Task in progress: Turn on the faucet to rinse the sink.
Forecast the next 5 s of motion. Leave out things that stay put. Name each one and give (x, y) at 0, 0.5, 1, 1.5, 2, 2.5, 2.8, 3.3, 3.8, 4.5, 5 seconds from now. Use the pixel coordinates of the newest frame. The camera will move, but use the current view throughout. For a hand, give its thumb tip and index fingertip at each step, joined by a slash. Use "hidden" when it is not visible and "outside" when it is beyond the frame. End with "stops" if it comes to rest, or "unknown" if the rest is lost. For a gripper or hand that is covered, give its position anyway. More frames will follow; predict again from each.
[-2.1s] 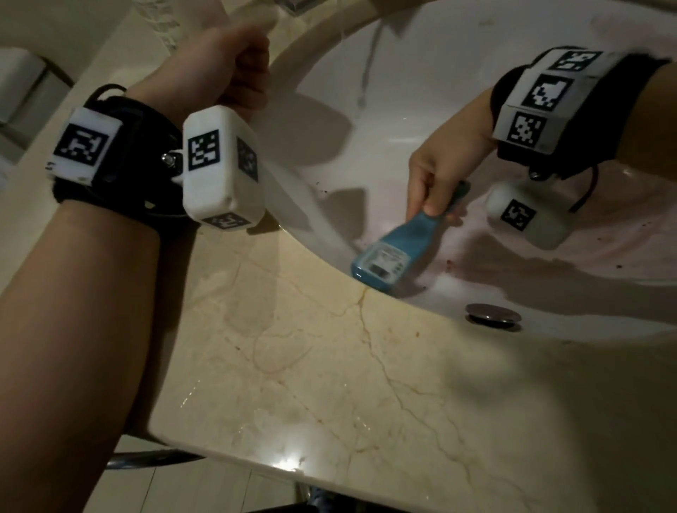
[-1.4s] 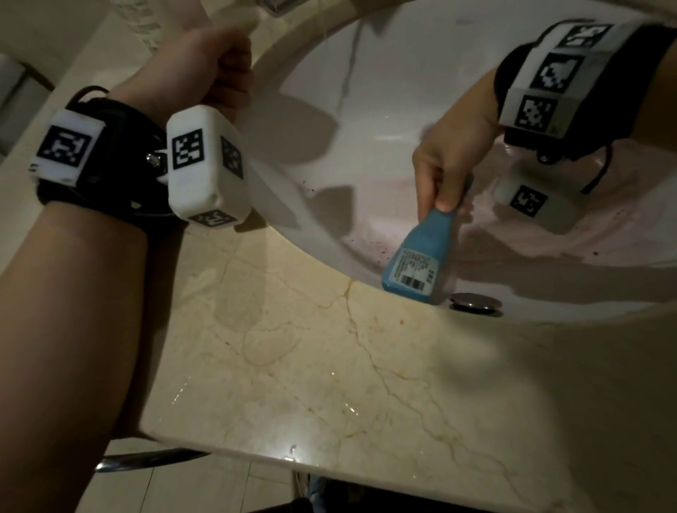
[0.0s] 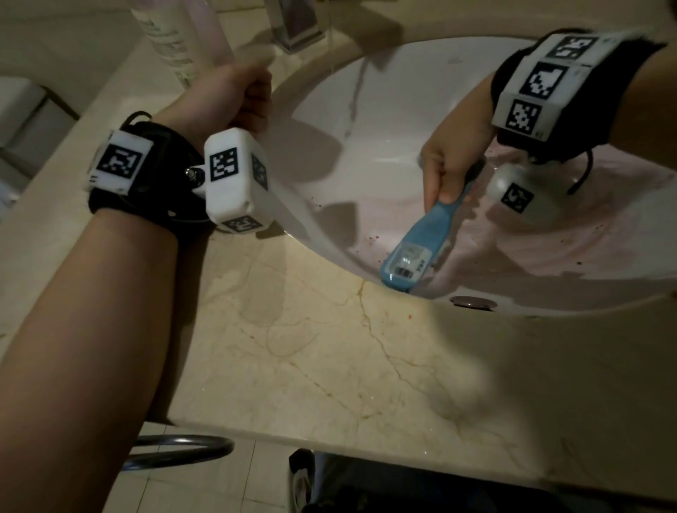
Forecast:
blue scrub brush: hidden (350, 182) (395, 224) (382, 150) (417, 209) (411, 213) (424, 238) (411, 172) (411, 161) (356, 152) (408, 161)

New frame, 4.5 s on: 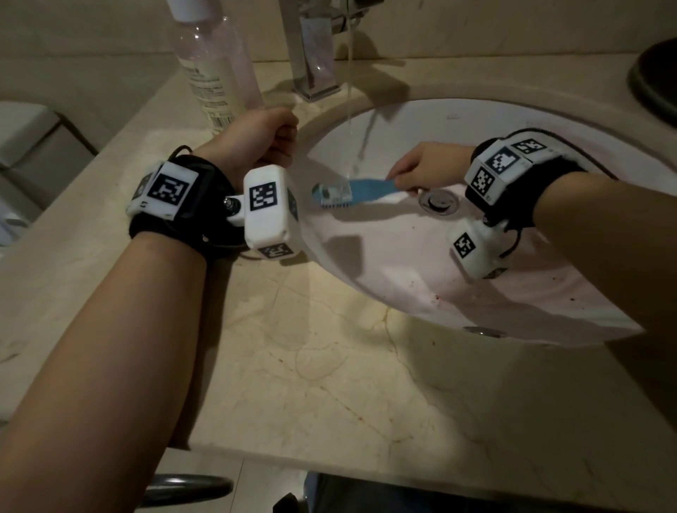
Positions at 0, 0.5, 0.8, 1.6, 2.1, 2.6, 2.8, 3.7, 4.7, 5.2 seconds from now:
blue scrub brush: (365, 190) (410, 201) (349, 208) (390, 257) (427, 225) (453, 245) (466, 265) (445, 234) (401, 273) (440, 246)
left hand: (297, 120)/(279, 124) (297, 120)/(280, 124) (299, 117)/(280, 125) (298, 118)/(282, 123) (301, 115)/(283, 124) (303, 116)/(284, 126) (304, 116)/(292, 129) (301, 114)/(281, 123) (277, 133)/(280, 142) (264, 163)/(268, 169)
right hand: (395, 179)/(385, 185) (436, 195)/(429, 197) (380, 200)/(373, 203) (413, 250)/(406, 253) (453, 209)/(443, 213) (478, 221)/(457, 228) (488, 239)/(468, 247) (469, 206)/(454, 218) (438, 249)/(410, 258) (476, 233)/(459, 234)

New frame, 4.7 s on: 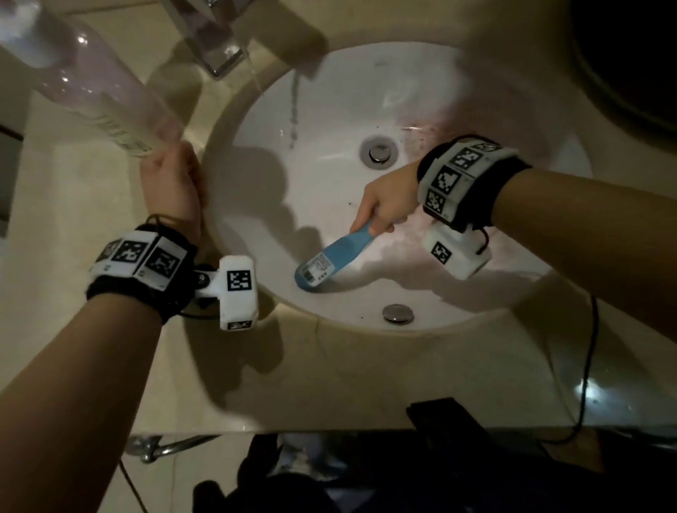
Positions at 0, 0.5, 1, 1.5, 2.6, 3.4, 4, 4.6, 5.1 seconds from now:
blue scrub brush: (342, 252) (374, 222) (358, 259) (393, 263) (335, 249) (342, 197) (347, 143) (331, 151) (384, 178)
left hand: (191, 152)/(197, 174) (190, 179)/(195, 196) (196, 177)/(199, 194) (200, 176)/(200, 192) (199, 179)/(201, 185) (197, 192)/(208, 198) (197, 191)/(229, 198) (192, 192)/(220, 194) (193, 192)/(222, 195)
right hand: (371, 228)/(349, 234) (402, 209)/(391, 205) (388, 231)/(372, 238) (417, 230)/(400, 236) (368, 220)/(355, 230) (368, 189)/(354, 186) (365, 145)/(365, 145) (363, 146)/(345, 136) (416, 174)/(401, 169)

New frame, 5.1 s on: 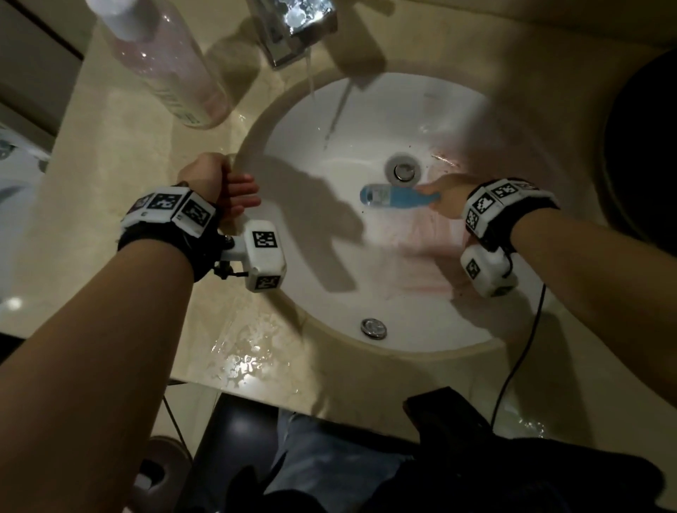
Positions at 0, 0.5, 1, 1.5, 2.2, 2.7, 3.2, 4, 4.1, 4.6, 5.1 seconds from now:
blue scrub brush: (401, 197) (390, 202) (362, 250) (403, 272) (418, 266) (420, 244) (396, 259) (396, 271) (411, 232) (430, 210) (450, 152)
left hand: (226, 170)/(251, 181) (227, 169)/(251, 181) (223, 168)/(246, 178) (221, 166)/(241, 178) (223, 165)/(242, 176) (228, 166)/(239, 174) (223, 162)/(232, 173) (222, 164)/(231, 171) (224, 163)/(233, 171) (224, 166)/(235, 172) (249, 175)/(245, 171)
right hand: (430, 203)/(418, 193) (413, 215)/(404, 206) (380, 249)/(365, 235) (434, 257)/(418, 254) (448, 239)/(434, 246) (437, 224)/(425, 223) (419, 244)/(411, 247) (429, 247)/(408, 251) (443, 222)/(428, 219) (463, 211)/(454, 204) (474, 169)/(473, 165)

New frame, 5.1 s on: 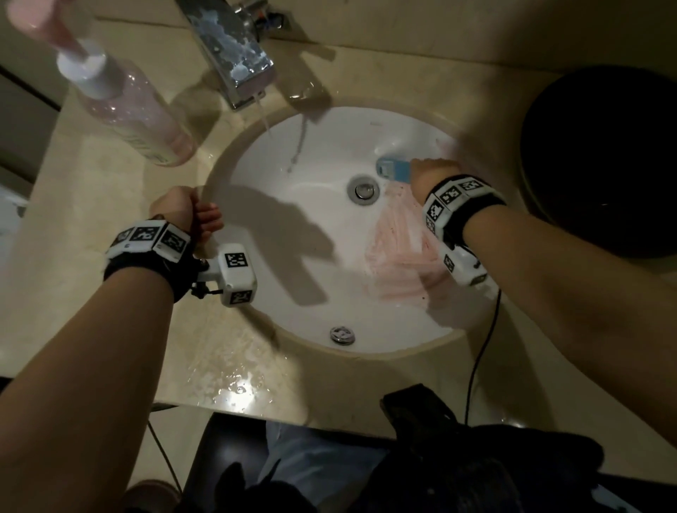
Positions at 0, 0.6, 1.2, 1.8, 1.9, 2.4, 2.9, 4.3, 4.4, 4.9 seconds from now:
blue scrub brush: (398, 170) (415, 200) (417, 213) (381, 190) (376, 180) (372, 187) (280, 168) (440, 175) (466, 168) (433, 137)
left hand: (215, 203)/(210, 200) (206, 202)/(201, 200) (209, 201)/(207, 206) (220, 195)/(239, 205) (268, 190)/(284, 206) (357, 197)/(362, 209) (278, 189)/(286, 196) (401, 146)/(414, 137) (424, 131)/(437, 128) (403, 106)/(398, 108)
right hand: (420, 183)/(420, 180) (416, 256)/(423, 228) (401, 258)/(411, 235) (367, 200)/(371, 208) (366, 185)/(365, 192) (396, 189)/(387, 198) (556, 229)/(546, 232) (554, 252)/(566, 259) stops

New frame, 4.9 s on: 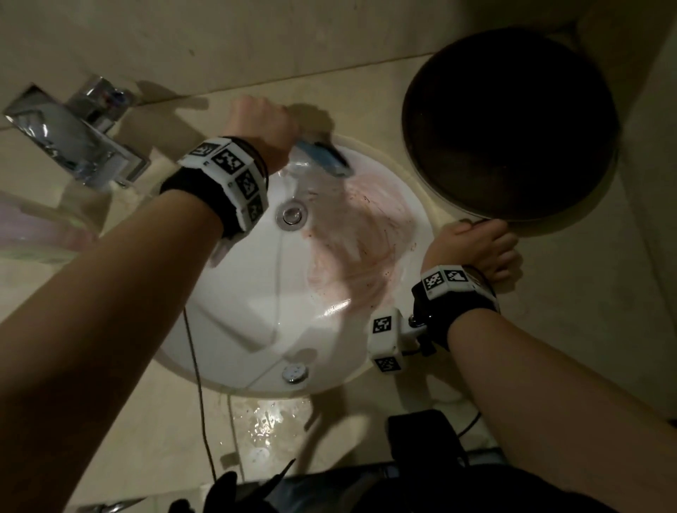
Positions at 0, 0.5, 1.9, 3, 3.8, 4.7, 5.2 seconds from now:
blue scrub brush: (320, 157) (295, 159) (262, 194) (232, 220) (330, 184) (346, 182) (393, 196)
left hand: (277, 139)/(277, 140) (258, 143)/(253, 142) (230, 200)/(223, 203) (187, 225)/(186, 218) (320, 153)/(318, 148) (333, 151)/(342, 140) (378, 153)/(384, 151)

